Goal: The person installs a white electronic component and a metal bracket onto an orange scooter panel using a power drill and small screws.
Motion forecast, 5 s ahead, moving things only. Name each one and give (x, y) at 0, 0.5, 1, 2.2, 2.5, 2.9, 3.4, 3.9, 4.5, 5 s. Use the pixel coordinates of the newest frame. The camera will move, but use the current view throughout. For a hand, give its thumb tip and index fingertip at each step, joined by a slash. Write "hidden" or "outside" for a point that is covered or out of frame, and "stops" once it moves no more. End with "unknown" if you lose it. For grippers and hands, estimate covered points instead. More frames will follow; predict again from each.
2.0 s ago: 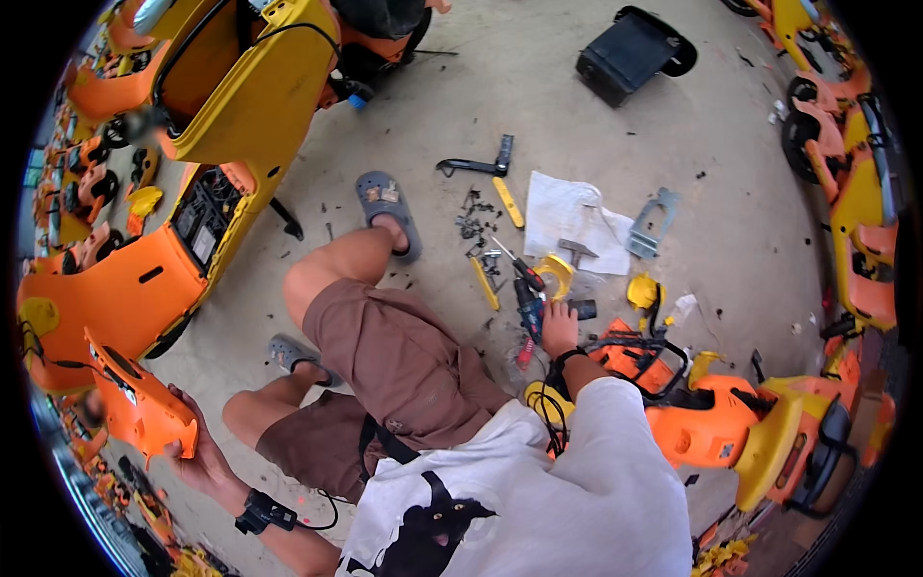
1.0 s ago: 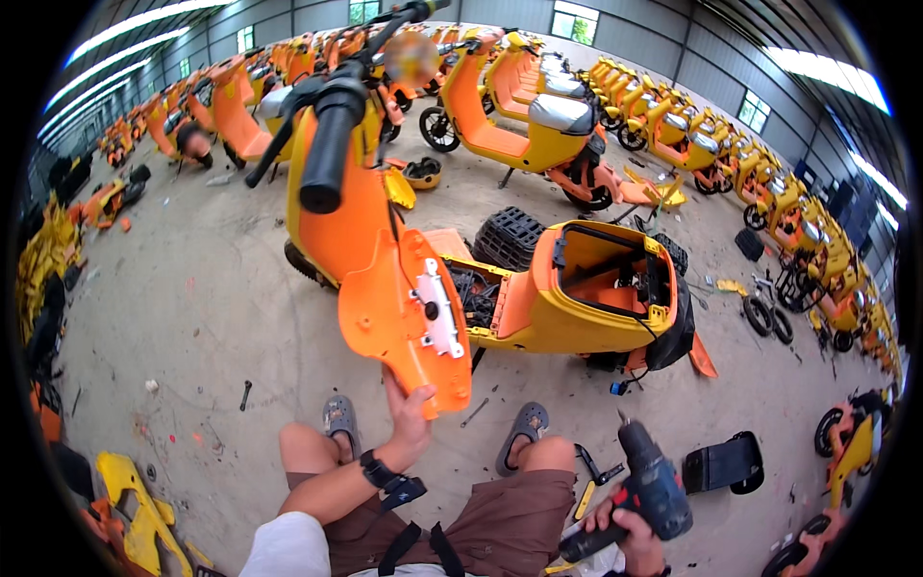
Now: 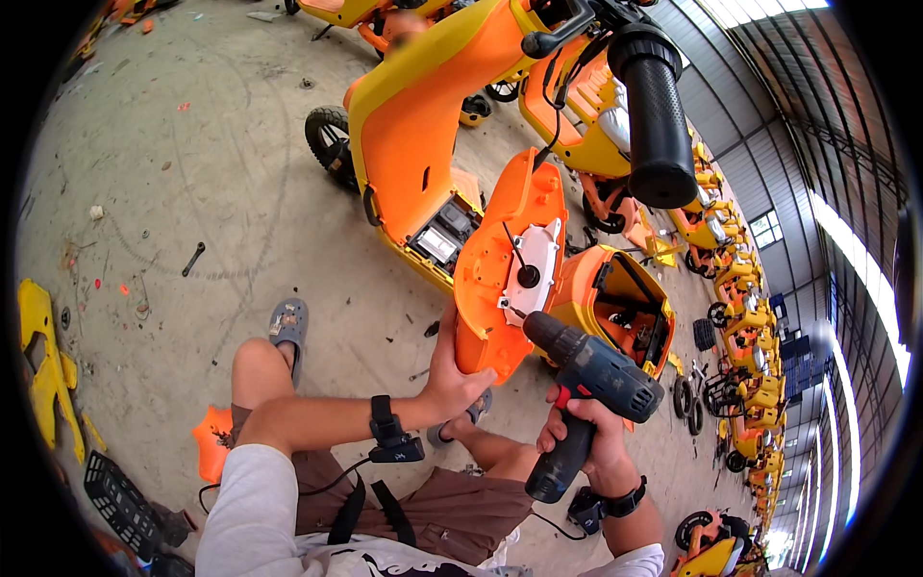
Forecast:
orange scooter panel with white component: (512, 271) (511, 270) (510, 269) (519, 275) (527, 279) (528, 282) stops
blue cordless power drill: (603, 375) (600, 376) (599, 377) (614, 390) (619, 387) (616, 384) (614, 375) (612, 380) (606, 385) (604, 386)
left hand: (488, 368)/(463, 296) (489, 370)/(462, 296) (485, 371)/(460, 297) (485, 382)/(473, 315) (486, 378)/(480, 325) (488, 377)/(482, 316) (497, 379)/(480, 304) (500, 378)/(484, 302) (501, 379)/(483, 299) (482, 376)/(476, 297)
right hand: (574, 403)/(552, 397) (570, 403)/(547, 397) (571, 402)/(545, 396) (582, 422)/(559, 412) (589, 419)/(562, 412) (584, 418)/(563, 409) (587, 408)/(571, 411) (579, 411)/(567, 412) (567, 421)/(565, 410) (570, 421)/(569, 413)

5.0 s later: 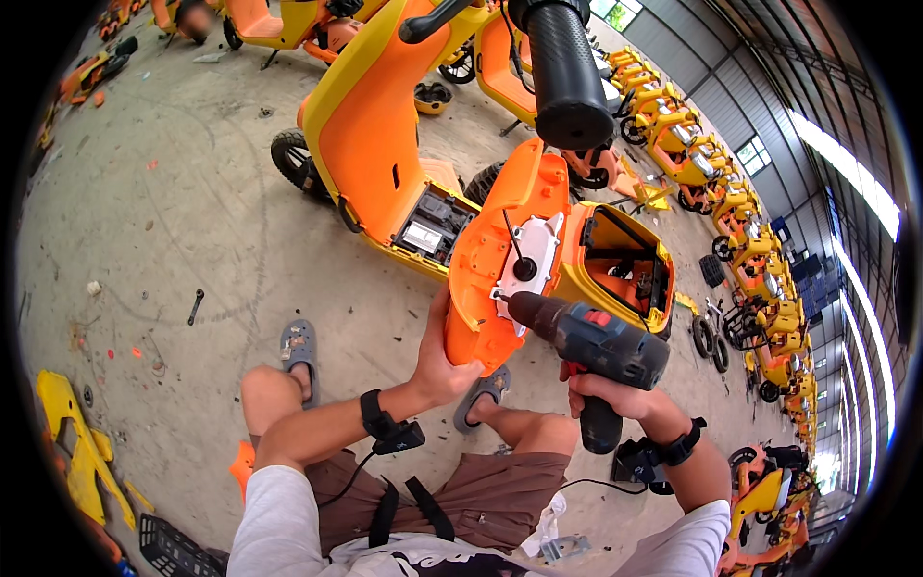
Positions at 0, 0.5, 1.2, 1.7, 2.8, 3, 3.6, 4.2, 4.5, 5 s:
orange scooter panel with white component: (508, 260) (506, 259) (478, 243) (412, 247) (369, 214) (377, 224) (402, 234) (406, 235) stops
blue cordless power drill: (600, 343) (592, 346) (586, 404) (614, 485) (524, 529) (545, 523) (553, 508) stops
left hand: (479, 356)/(455, 280) (473, 350)/(452, 277) (447, 331)/(443, 265) (388, 307)/(393, 284) (340, 269)/(338, 231) (349, 279)/(345, 237) (376, 297)/(365, 244) (380, 305)/(369, 245) (380, 310)/(368, 247) (383, 313)/(372, 251)
right hand: (572, 385)/(569, 377) (570, 384)/(571, 371) (585, 418)/(584, 369) (585, 499)/(592, 492) (454, 547)/(467, 539) (454, 528)/(471, 518) (455, 490)/(472, 483) (463, 484)/(463, 485) (465, 491)/(466, 492) (467, 492)/(473, 488)

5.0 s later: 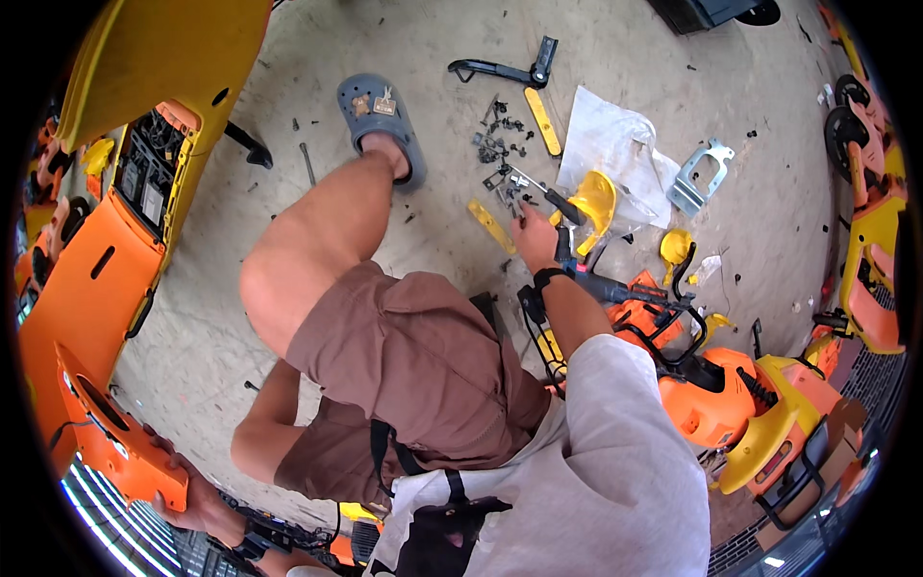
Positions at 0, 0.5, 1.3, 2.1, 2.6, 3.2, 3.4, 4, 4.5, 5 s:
orange scooter panel with white component: (115, 433) (113, 432) (114, 428) (111, 423) (113, 423) (112, 420) (113, 418) (113, 417) (108, 410) (105, 410)
left hand: (165, 492)/(135, 440) (164, 490)/(135, 440) (164, 487)/(136, 438) (160, 483)/(132, 434) (161, 483)/(133, 436) (161, 480)/(133, 433) (162, 481)/(133, 431) (162, 477)/(136, 431) (155, 471)/(132, 424) (154, 474)/(128, 424)
right hand: (516, 217)/(519, 201) (519, 195)/(523, 192) (509, 176)/(511, 165) (503, 165)/(504, 161) (487, 173)/(490, 169) (481, 167)/(488, 166) (483, 179)/(488, 177) (497, 147)/(497, 138) (510, 152)/(516, 134) (526, 137)/(530, 138)

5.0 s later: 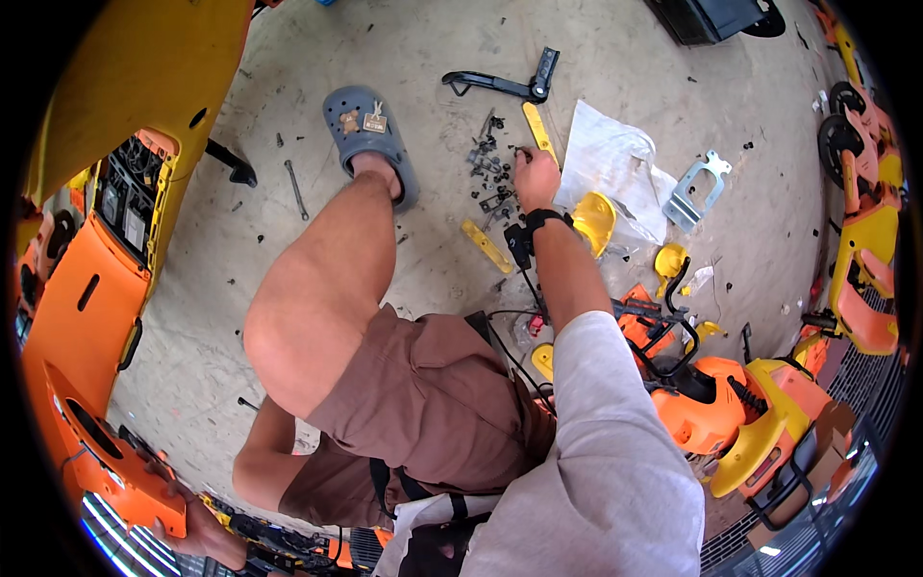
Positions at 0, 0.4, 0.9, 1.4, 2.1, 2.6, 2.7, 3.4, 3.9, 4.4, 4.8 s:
white cloth sheet: (611, 170) (611, 170) (633, 173) stops
right hand: (521, 153)/(525, 153) (520, 170)/(525, 168) (573, 195)/(591, 182) (565, 195)/(565, 190) (562, 207)/(570, 205) (573, 203)/(586, 190) (575, 202)/(586, 192) (577, 184)/(583, 188) (555, 211)/(560, 207) (548, 207)/(554, 205) (542, 210)/(548, 205)

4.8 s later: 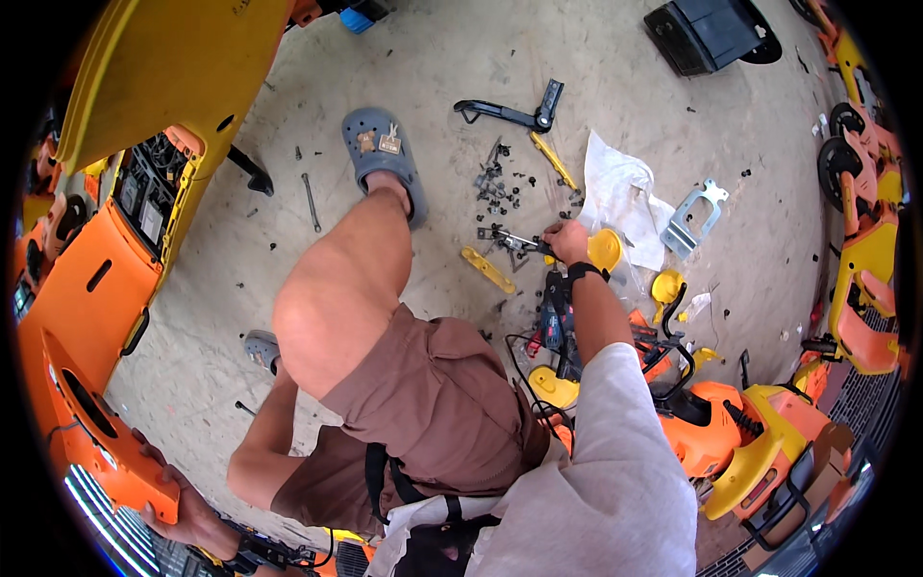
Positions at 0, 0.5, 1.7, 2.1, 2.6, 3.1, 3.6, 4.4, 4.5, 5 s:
orange scooter panel with white component: (105, 436) (118, 441) (108, 438) (74, 423) (84, 466) (70, 441) (65, 393) hidden hidden hidden
small dark screws: (547, 235) (551, 240) (542, 213) (393, 383) hidden hidden hidden hidden hidden hidden
left hand: (157, 503)/(122, 447) (171, 504)/(138, 449) (161, 498)/(132, 437) (146, 492)/(120, 438) (161, 524)/(106, 460) (169, 505)/(112, 456) (160, 432)/(136, 396) unknown
right hand: (544, 236)/(549, 231) (552, 227)/(550, 230) (539, 198)/(532, 212) (381, 393)/(375, 359) unknown

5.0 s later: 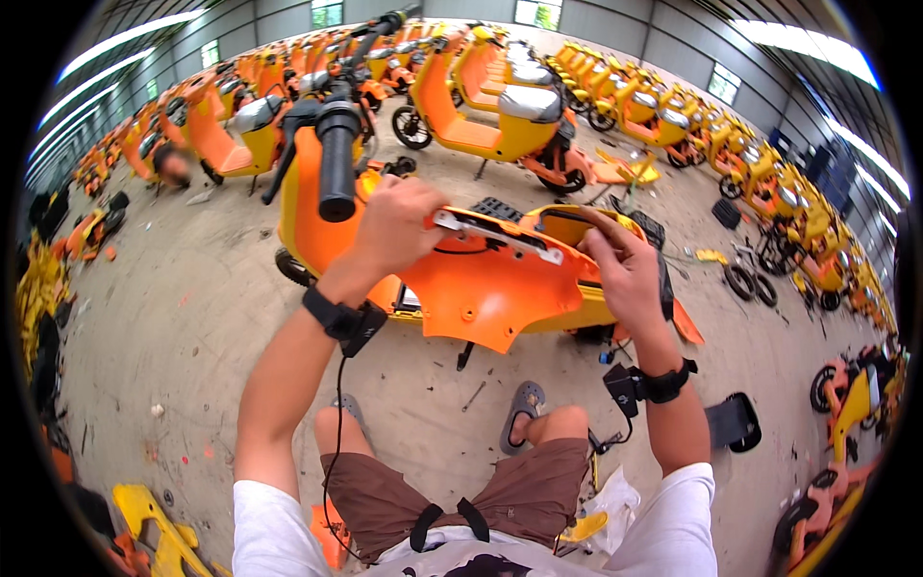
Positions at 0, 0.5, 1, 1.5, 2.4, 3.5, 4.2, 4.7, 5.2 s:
orange scooter panel with white component: (487, 274) (491, 274) (470, 280) (476, 283) (495, 284) (496, 286) (503, 290) (499, 292) (497, 297)
small dark screws: hidden (577, 248) (461, 223) (470, 223) hidden hidden (595, 298) (590, 288) (566, 274)
left hand: (452, 228)/(446, 207) (450, 229)/(444, 206) (454, 222)/(454, 213) (460, 223)/(460, 215) (459, 227)/(464, 215) (516, 246)/(522, 219) (504, 255)/(507, 238) (502, 256)/(503, 241) (504, 257)/(501, 246)
right hand: (587, 237)/(580, 217) (572, 257)/(574, 233) (470, 231)/(471, 218) (471, 227)/(476, 216) (473, 231)/(485, 217) (553, 262)/(564, 238) (610, 308)/(600, 291) (600, 293)/(590, 287) (568, 281)/(577, 268)

